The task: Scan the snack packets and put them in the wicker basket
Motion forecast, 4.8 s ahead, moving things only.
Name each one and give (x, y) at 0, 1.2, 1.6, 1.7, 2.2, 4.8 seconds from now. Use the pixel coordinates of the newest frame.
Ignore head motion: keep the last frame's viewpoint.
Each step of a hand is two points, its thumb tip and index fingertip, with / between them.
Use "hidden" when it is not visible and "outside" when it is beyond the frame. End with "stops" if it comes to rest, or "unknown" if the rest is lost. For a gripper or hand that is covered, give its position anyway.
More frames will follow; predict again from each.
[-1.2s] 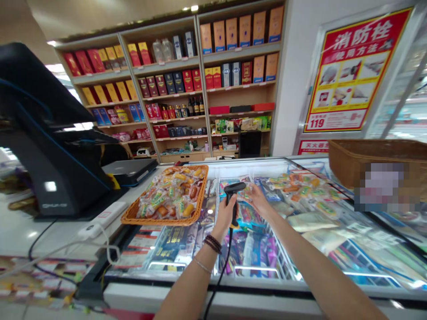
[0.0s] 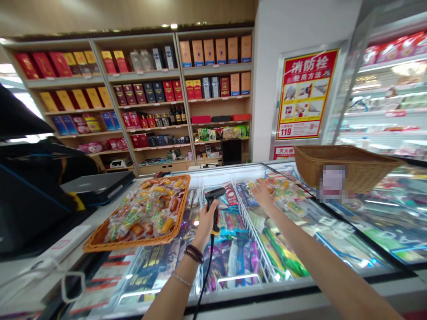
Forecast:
black handheld barcode scanner: (213, 198) (130, 212) (147, 208) (153, 205) (211, 199) (132, 206)
clear snack packet with yellow-green label: hidden (166, 211) (183, 198) (195, 198) (233, 194) hidden
left hand: (219, 197)/(216, 209) (135, 207)/(134, 222) (151, 204)/(152, 219) (158, 203)/(160, 216) (216, 197)/(216, 210) (138, 203)/(136, 217)
right hand: (247, 187)/(250, 182) (157, 230)/(163, 214) (179, 196)/(192, 195) (187, 194)/(200, 194) (229, 189)/(233, 189) (165, 232)/(159, 221)

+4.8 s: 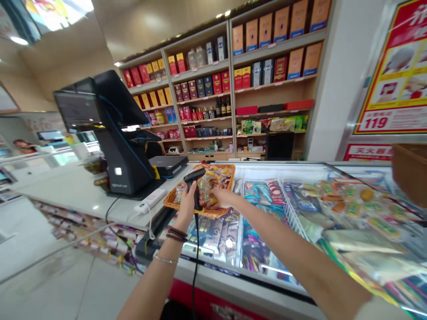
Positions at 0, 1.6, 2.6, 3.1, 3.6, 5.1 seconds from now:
black handheld barcode scanner: (194, 180) (267, 201) (261, 190) (249, 179) (197, 181) (267, 196)
small clear-wrapped pastry packet: (211, 193) (284, 191) (313, 185) hidden hidden hidden
small clear-wrapped snack packet: hidden hidden hidden hidden (222, 183) (287, 191)
left hand: (199, 178)/(195, 190) (272, 201)/(264, 213) (269, 190)/(262, 202) (257, 179)/(251, 190) (202, 178)/(200, 191) (274, 198)/(266, 207)
right hand: (212, 208)/(208, 198) (278, 188)/(281, 188) (296, 181)/(301, 183) (310, 178)/(313, 170) (223, 184)/(218, 180) (278, 185)/(286, 189)

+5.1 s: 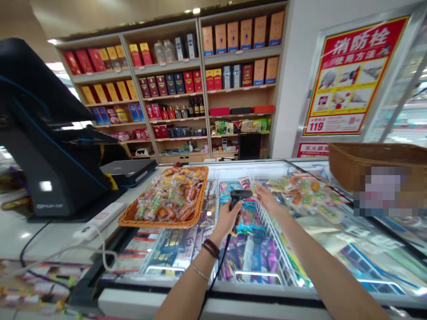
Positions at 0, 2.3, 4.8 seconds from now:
black handheld barcode scanner: (238, 198) (220, 186) (234, 196)
left hand: (245, 200)/(238, 210) (226, 185)/(224, 197) (241, 195)/(235, 209)
right hand: (249, 186)/(256, 188) (286, 170)/(283, 166) (243, 191)/(249, 185)

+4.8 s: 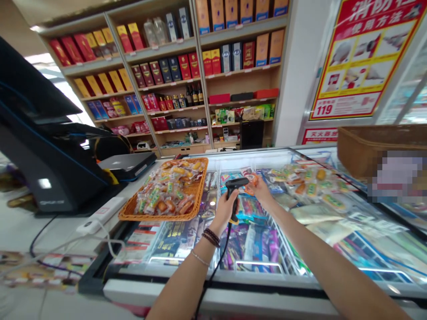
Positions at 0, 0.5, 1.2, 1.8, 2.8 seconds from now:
right hand: (243, 182)/(250, 175) (242, 183)/(248, 182) (242, 183)/(248, 181) (245, 184)/(250, 180) (249, 175)/(254, 182)

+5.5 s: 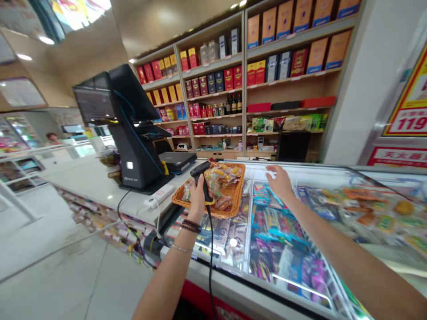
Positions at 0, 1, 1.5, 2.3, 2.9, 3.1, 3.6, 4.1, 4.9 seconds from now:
black handheld barcode scanner: (200, 174) (205, 179) (269, 188) (272, 194) (275, 194) (276, 194) (274, 195) (277, 195) (280, 196)
clear packet with yellow cake: hidden (232, 178) (289, 193) (291, 193) (291, 191) (292, 191) (294, 193) stops
left hand: (204, 170)/(204, 184) (210, 175)/(209, 187) (277, 186)/(272, 200) (280, 193)/(272, 206) (283, 195)/(274, 207) (283, 196)/(274, 207) (280, 196)/(272, 206) (283, 198)/(274, 208) (289, 199)/(278, 209)
right hand: (266, 174)/(263, 168) (228, 177)/(230, 177) (288, 195)/(287, 187) (284, 194)/(284, 187) (284, 194)/(284, 188) (283, 194)/(285, 188) stops

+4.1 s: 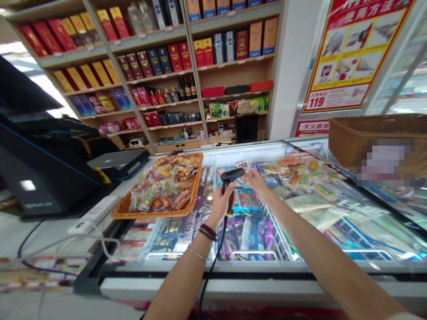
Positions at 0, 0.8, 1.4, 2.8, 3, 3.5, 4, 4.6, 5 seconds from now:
black handheld barcode scanner: (230, 179) (233, 179) (263, 168) (159, 181) (162, 180) (214, 169) (234, 182) (238, 186) (235, 183)
clear snack packet with pale label: hidden hidden hidden (185, 174) (187, 169) (244, 174) (255, 170) (254, 172) (256, 168)
left hand: (234, 180)/(230, 191) (239, 181)/(233, 191) (270, 167)/(263, 180) (162, 174)/(167, 189) (165, 172)/(168, 189) (221, 168)/(217, 181) (243, 182)/(235, 194) (244, 187)/(236, 198) (241, 184)/(234, 194)
right hand: (238, 174)/(241, 171) (239, 174)/(241, 171) (289, 162)/(297, 156) (187, 180)/(182, 169) (186, 176)/(183, 168) (239, 174)/(244, 169) (248, 169)/(252, 167) (249, 170)/(252, 167) (251, 166)/(254, 163)

